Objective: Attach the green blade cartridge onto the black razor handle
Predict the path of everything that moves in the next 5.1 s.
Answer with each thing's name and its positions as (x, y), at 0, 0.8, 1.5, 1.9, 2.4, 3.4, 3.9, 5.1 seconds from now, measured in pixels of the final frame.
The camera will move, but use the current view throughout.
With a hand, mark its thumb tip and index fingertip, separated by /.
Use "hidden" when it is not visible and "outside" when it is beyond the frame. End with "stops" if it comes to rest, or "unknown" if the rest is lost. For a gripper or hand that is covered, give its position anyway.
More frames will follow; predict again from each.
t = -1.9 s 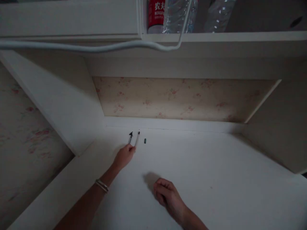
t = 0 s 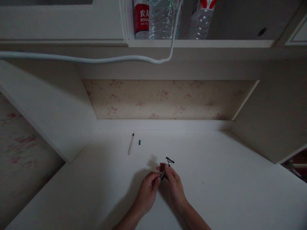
black razor handle: (165, 171) (158, 186) (158, 190) (159, 190) (160, 186) (162, 142) (161, 141) (160, 145)
green blade cartridge: (170, 160) (155, 169) (154, 173) (154, 173) (148, 165) (149, 169) (150, 169) (151, 171)
left hand: (162, 177)/(164, 175) (151, 173)/(158, 172) (150, 176)/(157, 172) (150, 176)/(156, 171) (144, 169)/(151, 166) (149, 172)/(153, 166) (150, 171)/(153, 166) (154, 177)/(153, 166)
right hand: (167, 165)/(160, 165) (159, 177)/(154, 189) (158, 180)/(157, 194) (158, 181)/(158, 193) (162, 175)/(154, 185) (159, 144)/(162, 143) (160, 144)/(162, 143) (155, 169)/(154, 175)

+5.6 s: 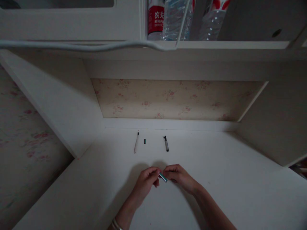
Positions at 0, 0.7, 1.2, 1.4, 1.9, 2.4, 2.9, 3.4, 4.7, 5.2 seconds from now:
green blade cartridge: (163, 178) (164, 176) (163, 176) (164, 175) (163, 175) (158, 168) (151, 162) stops
white toothbrush: (137, 142) (137, 142) (137, 142) (137, 142) (137, 142) (137, 142) (137, 141) (137, 148) (152, 179) (152, 179)
left hand: (160, 170)/(162, 174) (160, 172)/(162, 175) (160, 172)/(162, 174) (160, 172)/(161, 174) (160, 171)/(162, 173) (153, 167)/(156, 166) (146, 163)/(146, 161) (145, 162)/(146, 160) (145, 162)/(145, 162) (146, 162)/(146, 163)
right hand: (165, 175)/(166, 180) (164, 172)/(168, 179) (164, 172)/(166, 179) (164, 172)/(167, 179) (164, 171)/(167, 179) (155, 166)/(154, 168) (134, 151)/(135, 146) (136, 153)/(139, 152) (154, 187)/(151, 193) (154, 186)/(151, 192)

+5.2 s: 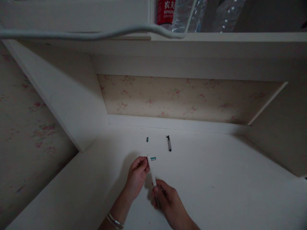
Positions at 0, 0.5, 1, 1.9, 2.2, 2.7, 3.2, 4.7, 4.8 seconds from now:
white toothbrush: (153, 178) (156, 175) (159, 173) (155, 175) (156, 174) (158, 173) (153, 177) (154, 176) (157, 173)
right hand: (155, 186)/(151, 191) (157, 183)/(152, 186) (159, 180)/(155, 185) (157, 183)/(153, 189) (158, 182)/(154, 187) (160, 181)/(154, 181) (156, 184)/(151, 185) (158, 184)/(153, 184) (159, 182)/(155, 183)

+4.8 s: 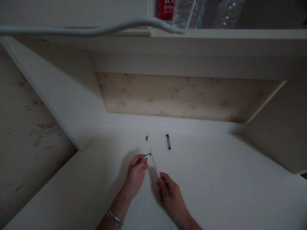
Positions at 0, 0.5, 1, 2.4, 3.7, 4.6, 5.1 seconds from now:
right hand: (159, 180)/(154, 181) (159, 179)/(155, 179) (158, 180)/(155, 177) (161, 177)/(157, 174) (158, 179)/(154, 177) (157, 180)/(152, 176) (159, 179)/(155, 175)

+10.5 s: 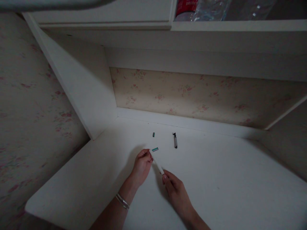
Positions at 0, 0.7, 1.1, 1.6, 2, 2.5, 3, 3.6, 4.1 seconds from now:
green blade cartridge: (154, 149) (155, 149) (155, 150) (160, 152) (161, 155) (161, 155) (162, 155) (163, 157) (164, 157)
white toothbrush: (160, 168) (164, 166) (172, 161) (189, 156) (208, 153) (210, 151) (211, 149) (214, 152) (214, 152)
left hand: (153, 154)/(151, 153) (152, 153)/(151, 153) (152, 153)/(151, 152) (157, 155)/(156, 155) (158, 157)/(157, 156) (159, 156)/(158, 156) (159, 156)/(158, 156) (161, 158)/(160, 158) (161, 158)/(161, 159)
right hand: (165, 175)/(160, 174) (167, 173)/(162, 171) (174, 169)/(171, 166) (192, 164)/(189, 158) (211, 160)/(208, 155) (212, 155)/(211, 153) (213, 153)/(211, 156) (180, 160)/(176, 152) (169, 160)/(166, 158)

